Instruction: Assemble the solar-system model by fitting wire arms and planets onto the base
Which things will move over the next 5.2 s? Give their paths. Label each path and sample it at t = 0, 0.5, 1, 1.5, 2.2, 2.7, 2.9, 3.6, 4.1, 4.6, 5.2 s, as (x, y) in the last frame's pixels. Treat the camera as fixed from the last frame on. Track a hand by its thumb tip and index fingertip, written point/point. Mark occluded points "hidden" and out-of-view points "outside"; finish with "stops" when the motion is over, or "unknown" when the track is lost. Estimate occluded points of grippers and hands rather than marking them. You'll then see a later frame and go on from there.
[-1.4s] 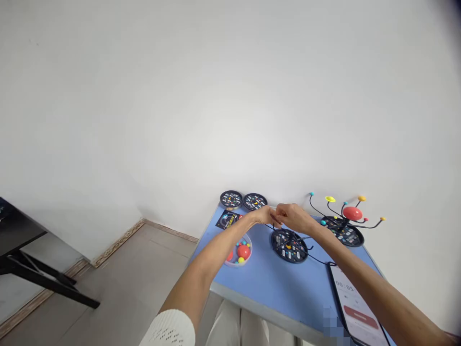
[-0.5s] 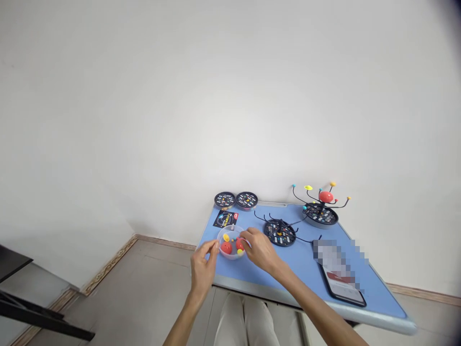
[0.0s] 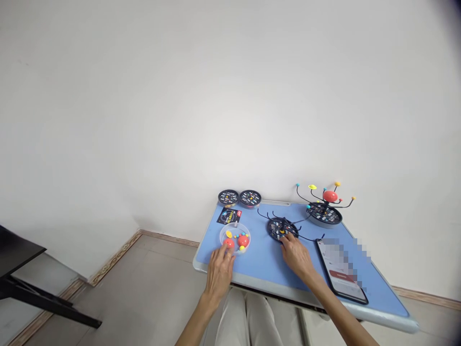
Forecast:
black round base with wire arms: (282, 229) (271, 241) (267, 241) (267, 242) (269, 247) (273, 250) (273, 250) (274, 254) stops
clear plastic bowl of planets: (235, 238) (227, 245) stops
short black wire arm: hidden hidden hidden hidden hidden hidden hidden (267, 234) (259, 237) (256, 251) (269, 288)
left hand: (232, 255)/(235, 244) (222, 259)/(225, 250) (223, 261)/(225, 250) (268, 271)/(273, 260) (265, 263)/(264, 256) (262, 256)/(268, 254) (259, 255)/(266, 249) (261, 245)/(271, 243) (265, 244)/(267, 243) (254, 251)/(258, 259) (268, 291)/(272, 283)
right hand: (286, 246)/(281, 243) (274, 256)/(268, 257) (260, 252)/(258, 253) (306, 239)/(305, 248) (285, 235)/(274, 232) (272, 238)/(272, 241) (273, 237)/(273, 243) (273, 233)/(271, 236) (264, 245)/(262, 250) (261, 254)/(256, 250) (278, 286)/(275, 292)

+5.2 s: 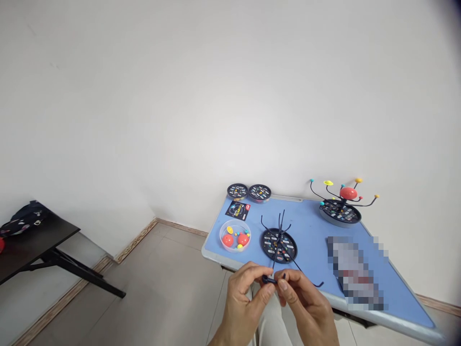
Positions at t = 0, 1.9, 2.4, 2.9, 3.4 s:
short black wire arm: (273, 280) hidden hidden (239, 229) (239, 229)
left hand: (272, 283)/(276, 275) (228, 227)/(233, 230) (256, 232)/(260, 233) (276, 238)/(279, 235) (279, 237)/(278, 231)
right hand: (282, 279)/(278, 285) (237, 229)/(237, 228) (284, 222)/(274, 222) (285, 233)/(280, 236) (285, 227)/(282, 231)

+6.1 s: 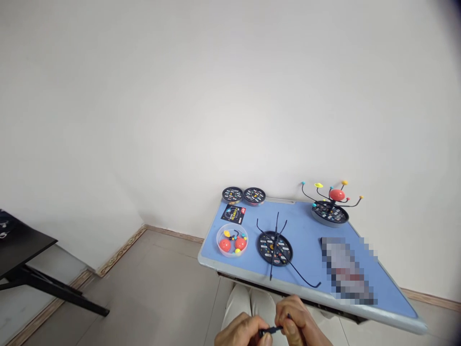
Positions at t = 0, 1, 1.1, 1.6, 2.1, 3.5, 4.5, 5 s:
short black wire arm: hidden (273, 316) (268, 310) (269, 316) (267, 310) hidden (234, 235) (234, 235)

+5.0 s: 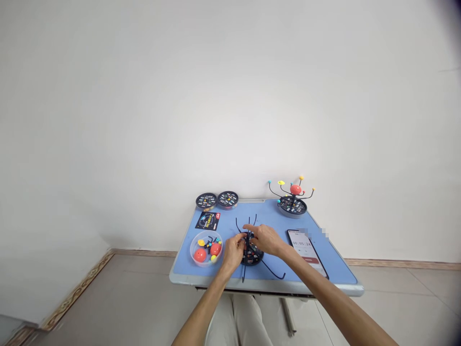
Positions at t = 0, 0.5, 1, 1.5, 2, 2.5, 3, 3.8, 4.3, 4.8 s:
curved black wire arm: (249, 227) (249, 229) (249, 233) (250, 248) (252, 269) (254, 304) (231, 271) (210, 242) stops
left hand: (242, 240)/(247, 235) (243, 241)/(249, 241) (244, 244)/(251, 240) (239, 237)/(242, 240) (222, 259)/(228, 257) (241, 325)/(244, 311) (194, 306)/(202, 301) (206, 255)/(212, 252) (237, 245)/(241, 241) (241, 247)/(246, 240)
right hand: (255, 239)/(243, 227) (254, 240)/(246, 241) (251, 235)/(247, 236) (240, 243)/(236, 251) (246, 263)/(243, 255) unknown

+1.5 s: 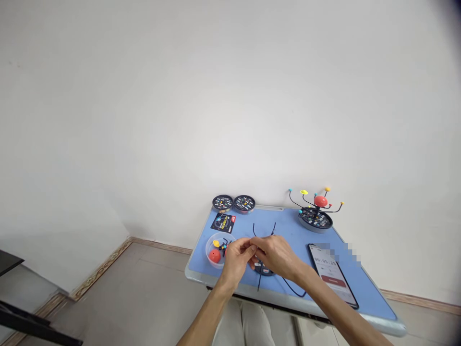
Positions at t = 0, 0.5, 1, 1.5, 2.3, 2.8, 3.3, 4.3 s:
curved black wire arm: (268, 256) (271, 279) (275, 316) (248, 276) (227, 244) stops
left hand: (260, 243)/(261, 246) (244, 262)/(248, 261) (260, 335)/(263, 321) (213, 304)/(220, 301) (222, 256)/(228, 253) (253, 251)/(258, 247) (258, 254)/(263, 247) (263, 253)/(267, 255)
right hand: (259, 249)/(254, 257) (268, 271)/(264, 262) unknown

